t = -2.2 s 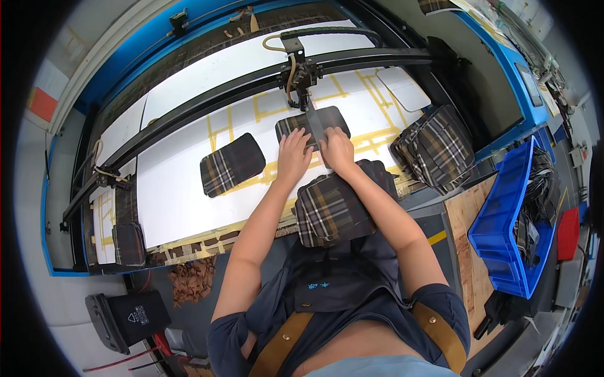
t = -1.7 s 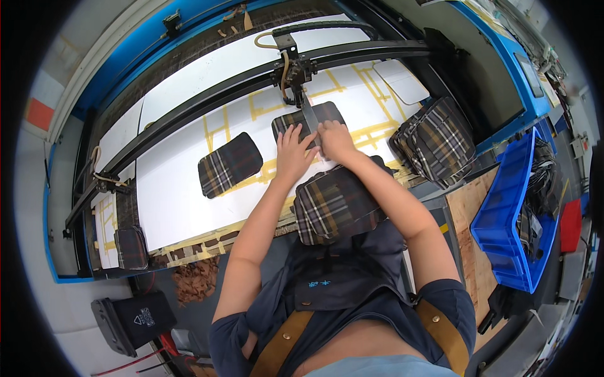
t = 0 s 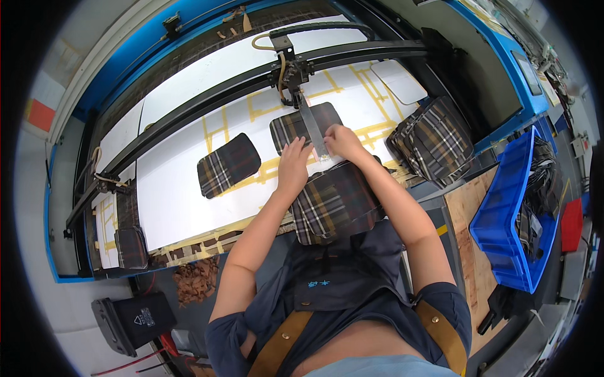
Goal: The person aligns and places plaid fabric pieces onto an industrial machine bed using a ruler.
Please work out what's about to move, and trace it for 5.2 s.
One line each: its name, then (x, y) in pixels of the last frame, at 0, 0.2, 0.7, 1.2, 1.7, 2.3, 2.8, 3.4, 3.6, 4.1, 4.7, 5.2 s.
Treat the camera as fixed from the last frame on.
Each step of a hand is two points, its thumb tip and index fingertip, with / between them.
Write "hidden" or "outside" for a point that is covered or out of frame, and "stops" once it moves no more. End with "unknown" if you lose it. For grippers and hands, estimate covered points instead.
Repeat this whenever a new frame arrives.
steel ruler: (311, 126) (312, 126) (352, 99) stops
plaid fabric piece: (334, 198) (334, 198) (334, 198) (334, 198) (334, 198) (339, 192) (341, 192) (334, 188) (334, 187) (335, 187) (336, 188) (329, 181)
right hand: (328, 136)/(332, 133) (319, 138)/(327, 139) (369, 108)/(375, 105) (545, 93)/(545, 80) (547, 95)/(552, 87) (366, 172)/(369, 161) (367, 166)/(371, 164) (364, 162)/(363, 166) (365, 161)/(362, 166) (366, 162)/(364, 166) (366, 162)/(365, 166) (359, 159)/(362, 162)

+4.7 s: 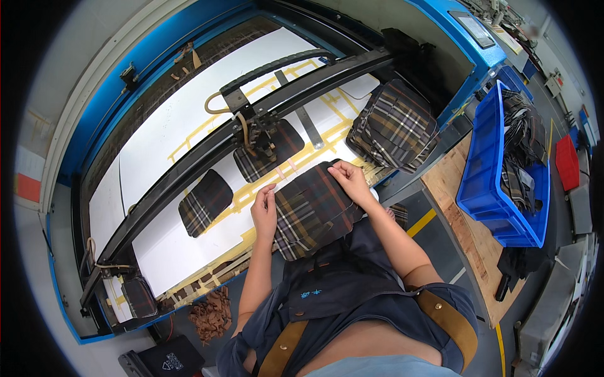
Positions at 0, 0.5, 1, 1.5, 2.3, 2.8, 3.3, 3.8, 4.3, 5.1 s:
plaid fabric piece: (269, 151) (269, 151) (269, 151) (269, 151) (269, 151) (269, 151) (269, 151) (269, 151) (254, 154) (202, 206)
plaid fabric piece: (313, 200) (305, 195) (304, 191) (306, 189) (306, 189) (306, 188) (306, 189) (304, 189) (300, 188) (271, 148)
left hand: (272, 192)/(275, 186) (264, 191)/(263, 183) (267, 190)/(267, 183) (269, 189)/(271, 184) (265, 192)/(267, 188) (263, 191)/(266, 188) (263, 191)/(266, 187) (250, 181)/(242, 171) (239, 170)/(239, 163) (264, 181)/(256, 167)
right hand: (330, 169)/(331, 173) (323, 169)/(327, 171) (323, 164)/(325, 165) (324, 163)/(327, 165) (325, 163)/(327, 164) (325, 162)/(327, 163) (325, 162)/(326, 163) (325, 164)/(327, 165) (313, 156)/(315, 156) (287, 123)/(293, 122)

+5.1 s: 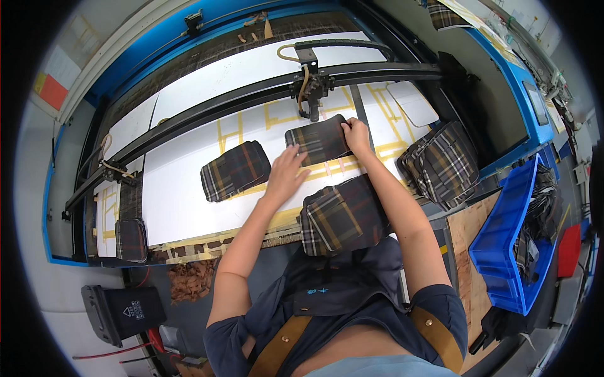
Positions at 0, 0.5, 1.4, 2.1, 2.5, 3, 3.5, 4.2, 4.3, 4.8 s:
steel ruler: (361, 108) (359, 113) (325, 143) (325, 142) (325, 142) (325, 142) (325, 142) (324, 140) (335, 132) (379, 117)
left hand: (305, 170)/(301, 154) (326, 169)/(323, 153) (320, 164)/(318, 152) (329, 165)/(328, 151) (325, 163)/(326, 152) (319, 164)/(325, 153) (322, 169)/(323, 155) (320, 167)/(322, 156) (321, 167)/(324, 155) (314, 169)/(320, 157)
right hand: (343, 123)/(348, 124) (364, 132)/(368, 128) (330, 150)/(332, 140) (349, 132)/(355, 131) (349, 135)/(356, 137) (350, 146)/(357, 149) (354, 144)/(359, 144) (330, 152)/(339, 155) (340, 144)/(348, 149) (525, 99)/(523, 92)

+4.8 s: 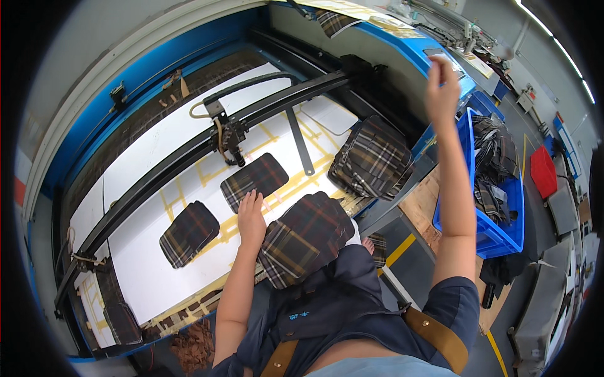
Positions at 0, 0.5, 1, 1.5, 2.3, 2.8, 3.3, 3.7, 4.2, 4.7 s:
left hand: (259, 208)/(260, 195) (255, 210)/(262, 202) (272, 219)/(277, 211) (281, 225)/(285, 220) (281, 224)/(279, 221) stops
right hand: (431, 67)/(427, 61) (463, 76)/(458, 63) (443, 110)/(441, 97) (313, 207)/(314, 199) (316, 205)/(316, 202) (314, 213)/(314, 208) (308, 204)/(311, 209) stops

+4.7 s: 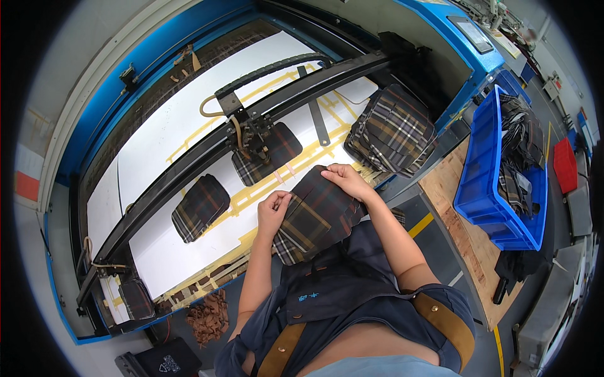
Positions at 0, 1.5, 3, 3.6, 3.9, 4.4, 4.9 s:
plaid fabric piece: (267, 155) (267, 155) (272, 152) (215, 187) (203, 204) stops
plaid fabric piece: (318, 207) (318, 209) (320, 207) (275, 165) (271, 152) stops
left hand: (289, 196)/(289, 197) (289, 198)/(288, 199) (246, 164)/(237, 160) (195, 200)/(192, 201) (187, 210)/(176, 207) (264, 181)/(259, 169) (267, 171)/(262, 161)

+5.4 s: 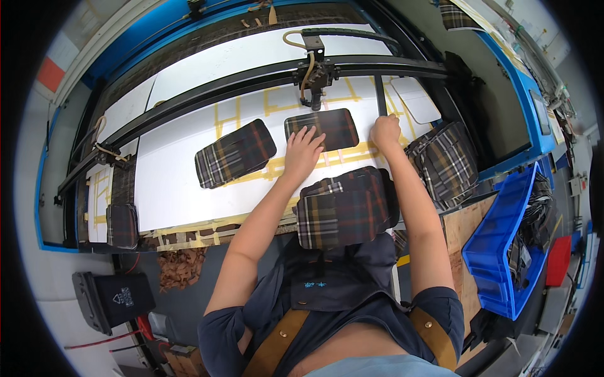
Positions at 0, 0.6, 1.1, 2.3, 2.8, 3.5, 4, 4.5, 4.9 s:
steel ruler: (382, 108) (332, 128) (326, 132) (328, 131) (328, 131) (328, 131) (327, 133) (333, 129) (382, 109)
left hand: (322, 148)/(324, 136) (319, 147)/(318, 135) (317, 147)/(318, 135) (310, 147)/(324, 136) (314, 155)/(324, 141) (314, 163)/(328, 149) (314, 163)/(325, 149) (316, 163)/(326, 149) (311, 164)/(322, 151)
right hand: (380, 125)/(385, 123) (336, 135)/(341, 124) (330, 147)/(334, 134) (351, 131)/(358, 134) (352, 132)/(361, 136) (353, 136)/(361, 139) (340, 142)/(346, 140) (340, 138)/(347, 142) (439, 110)/(439, 101)

